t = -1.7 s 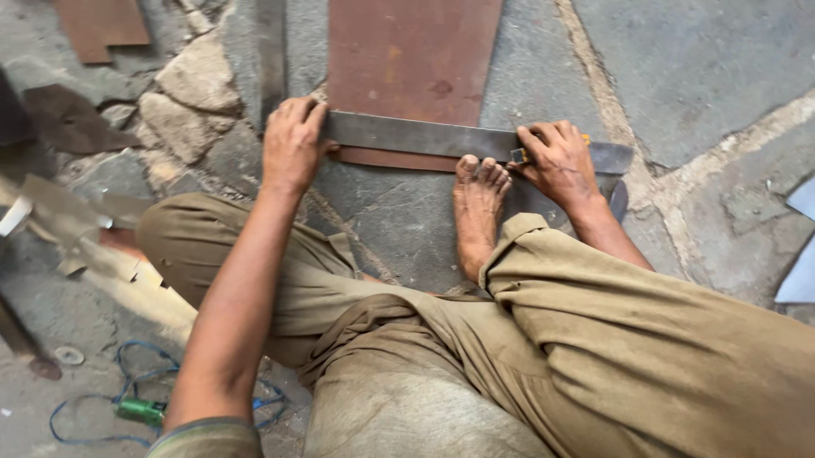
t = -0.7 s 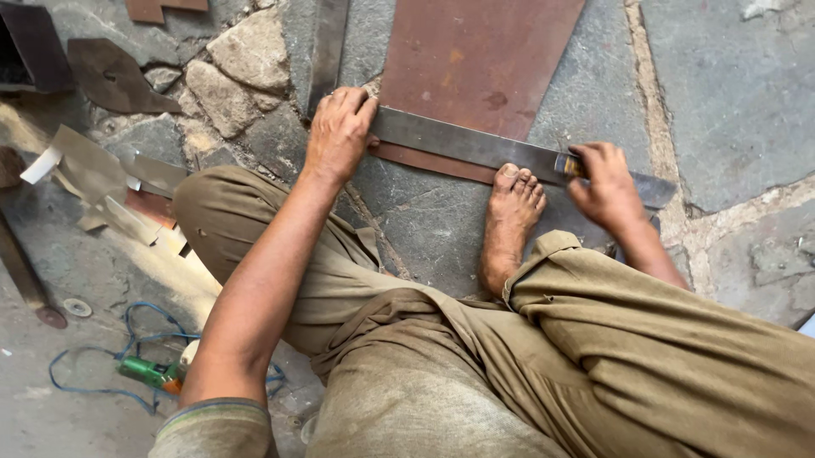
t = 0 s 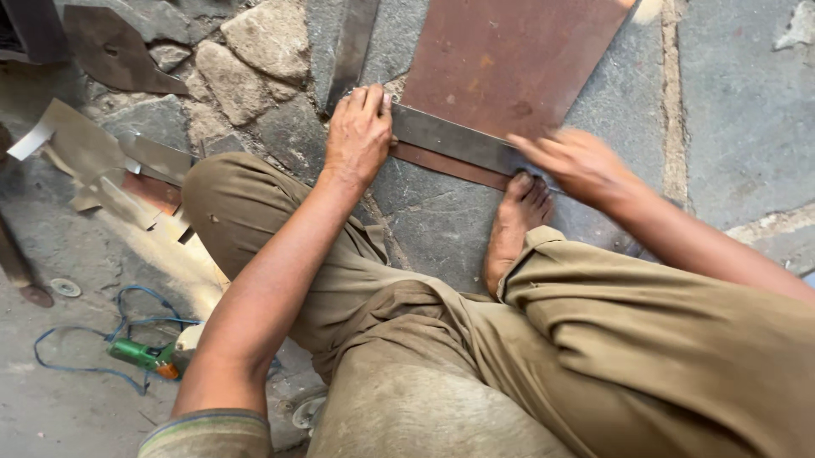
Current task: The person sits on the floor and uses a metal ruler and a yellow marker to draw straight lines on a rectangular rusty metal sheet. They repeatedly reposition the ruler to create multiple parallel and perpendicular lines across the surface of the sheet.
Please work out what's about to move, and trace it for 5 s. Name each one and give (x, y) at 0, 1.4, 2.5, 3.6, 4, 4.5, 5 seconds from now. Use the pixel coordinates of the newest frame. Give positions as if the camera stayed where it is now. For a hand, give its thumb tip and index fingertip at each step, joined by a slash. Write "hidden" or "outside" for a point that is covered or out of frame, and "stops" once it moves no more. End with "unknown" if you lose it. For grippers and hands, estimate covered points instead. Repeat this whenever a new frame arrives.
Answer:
long rusty metal sheet: (507, 66) outside (531, 9) stops
L-shaped metal ruler: (474, 145) outside (526, 74) (510, 53) (513, 54) (504, 57) (496, 54)
yellow marker: hidden hidden (636, 113) (621, 106) (624, 106) (617, 106) (641, 84)
left hand: (384, 120)/(382, 92) (466, 106)/(422, 66) (411, 66)/outside (409, 40)/outside (411, 42)/outside (410, 41)/outside (414, 45)/outside
right hand: (551, 154)/(512, 135) (653, 106)/(711, 85) (599, 136)/(641, 93) (595, 119)/(626, 70) (597, 119)/(629, 70) (590, 124)/(623, 71) (618, 100)/(635, 67)

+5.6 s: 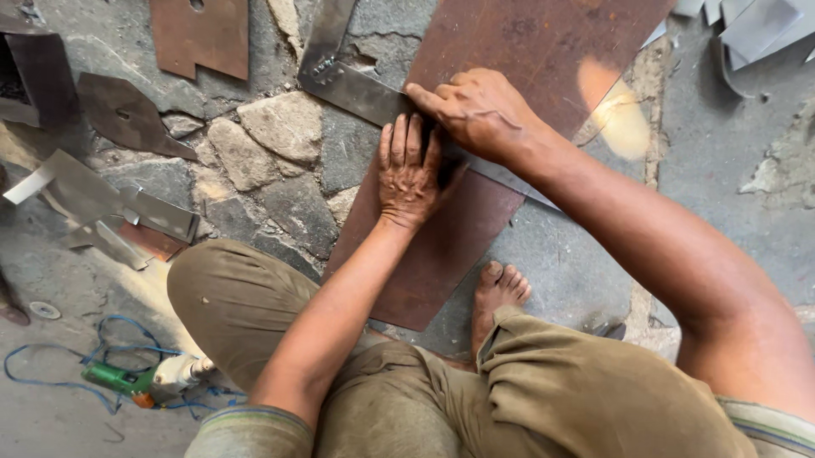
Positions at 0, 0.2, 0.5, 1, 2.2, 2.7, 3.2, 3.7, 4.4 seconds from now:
L-shaped metal ruler: (446, 142) (460, 141) (470, 147) (502, 122) (509, 97) (511, 98) (496, 101) (499, 98) (486, 93)
yellow marker: hidden hidden hidden (619, 176) (617, 145) (612, 142) (561, 77) hidden hidden
left hand: (460, 161)/(433, 124) (464, 159)/(436, 124) (454, 160)/(428, 115) (439, 112)/(421, 45) (450, 92)/(433, 29) (450, 96)/(435, 31) (456, 102)/(426, 33) (459, 99)/(423, 28) (453, 100)/(413, 30)
right hand: (449, 107)/(417, 83) (575, 167)/(528, 148) (629, 201)/(623, 182) (602, 199)/(631, 164) (602, 178)/(633, 140) (601, 171)/(625, 136) (561, 92)/(554, 62) (641, 156)/(607, 135) (637, 139)/(604, 126)

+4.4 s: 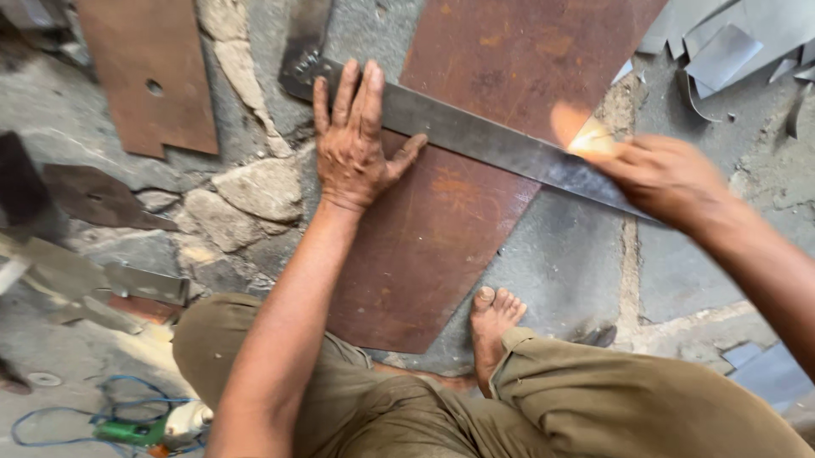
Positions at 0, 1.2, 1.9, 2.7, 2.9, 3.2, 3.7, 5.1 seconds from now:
long rusty metal sheet: (481, 112) (476, 222) (552, 236) stops
L-shaped metal ruler: (456, 130) (629, 219) (475, 223) (476, 218) (478, 218) (479, 215) (479, 221) (485, 215)
yellow marker: hidden (668, 291) (557, 235) (556, 230) (475, 245) (457, 236) (447, 265) (536, 270)
left hand: (423, 135)/(373, 78) (412, 244)/(379, 237) (382, 224)/(387, 191) (388, 219)/(396, 190) (388, 217)/(398, 187) (388, 216)/(392, 186) stops
right hand: (613, 160)/(579, 148) (622, 294)/(659, 284) (535, 253)/(562, 229) (544, 238)/(561, 220) (476, 255)/(478, 241) (455, 241)/(458, 236) (447, 273)/(439, 261) (532, 272)/(535, 260)

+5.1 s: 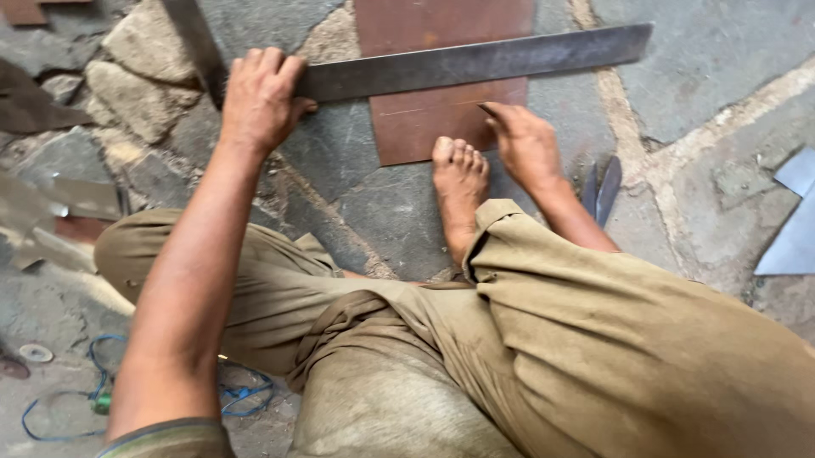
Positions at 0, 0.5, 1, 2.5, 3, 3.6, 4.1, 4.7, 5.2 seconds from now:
long rusty metal sheet: (446, 38) (446, 38) (446, 38) (446, 38) (446, 38) (446, 38) (440, 40) outside outside
L-shaped metal ruler: (420, 70) (426, 69) (415, 76) (420, 69) (412, 68) (396, 63) (337, 30) outside outside
yellow marker: (494, 117) (474, 95) (470, 102) (496, 91) (497, 86) (500, 113) (540, 183) outside outside
left hand: (315, 106)/(301, 65) (313, 106)/(298, 66) (309, 107)/(298, 62) (312, 106)/(298, 66) (306, 105)/(294, 61) (316, 115)/(282, 76) (250, 115)/(201, 77) outside outside
right hand: (491, 120)/(489, 104) (474, 104)/(476, 95) (476, 110)/(474, 96) (498, 103)/(500, 97) (495, 100)/(500, 89) (478, 124)/(515, 103) (536, 205)/(543, 183) outside outside

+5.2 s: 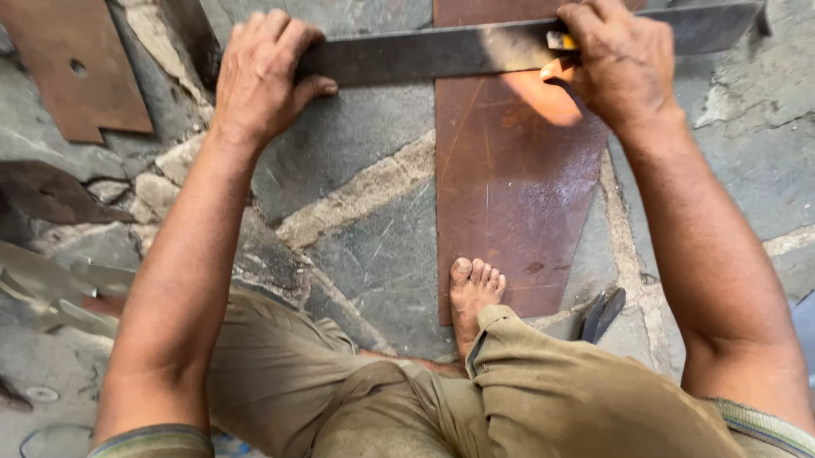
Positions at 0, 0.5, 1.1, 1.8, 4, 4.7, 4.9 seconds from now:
L-shaped metal ruler: (446, 52) (433, 67) (437, 67) (436, 69) (451, 62) (466, 49) (486, 45)
yellow marker: (567, 42) (533, 101) (448, 182) (453, 108) (571, 77) (657, 19) (667, 16)
left hand: (331, 94)/(312, 46) (333, 100)/(317, 58) (333, 107)/(312, 66) (333, 110)/(313, 61) (330, 97)/(309, 48) (432, 80)/(429, 25) (463, 69)/(466, 20)
right hand: (545, 70)/(566, 24) (537, 79)/(532, 64) (446, 192)/(430, 168) (456, 120)/(455, 100) (562, 109)/(570, 86) (652, 49)/(674, 9) (660, 43)/(686, 4)

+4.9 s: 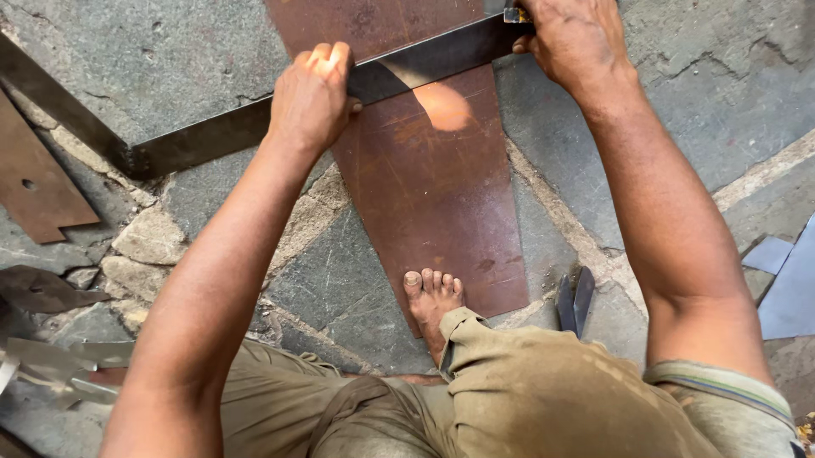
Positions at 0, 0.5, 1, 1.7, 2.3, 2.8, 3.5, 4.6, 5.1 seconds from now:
long rusty metal sheet: (418, 134) (418, 134) (418, 134) (418, 134) (418, 134) (418, 134) (418, 134) (259, 110) (405, 232)
L-shaped metal ruler: (369, 79) (366, 80) (357, 73) (355, 76) (352, 71) (346, 69) (336, 73) (721, 96) outside
yellow marker: (520, 15) (440, 99) (445, 162) (433, 155) (462, 78) (459, 79) (448, 33) hidden hidden
left hand: (358, 103)/(342, 63) (358, 102)/(344, 63) (352, 95)/(336, 60) (351, 99)/(336, 61) (347, 92)/(333, 55) (345, 95)/(330, 59) (325, 64)/(324, 57) (195, 36)/(196, 50) (212, 126)/(198, 115)
right hand: (525, 38)/(529, 2) (445, 105)/(442, 99) (443, 147)/(437, 137) (447, 146)/(441, 133) (466, 93)/(463, 80) (459, 94)/(457, 75) (429, 65)/(422, 32) (509, 243)/(529, 235) (431, 238)/(438, 232)

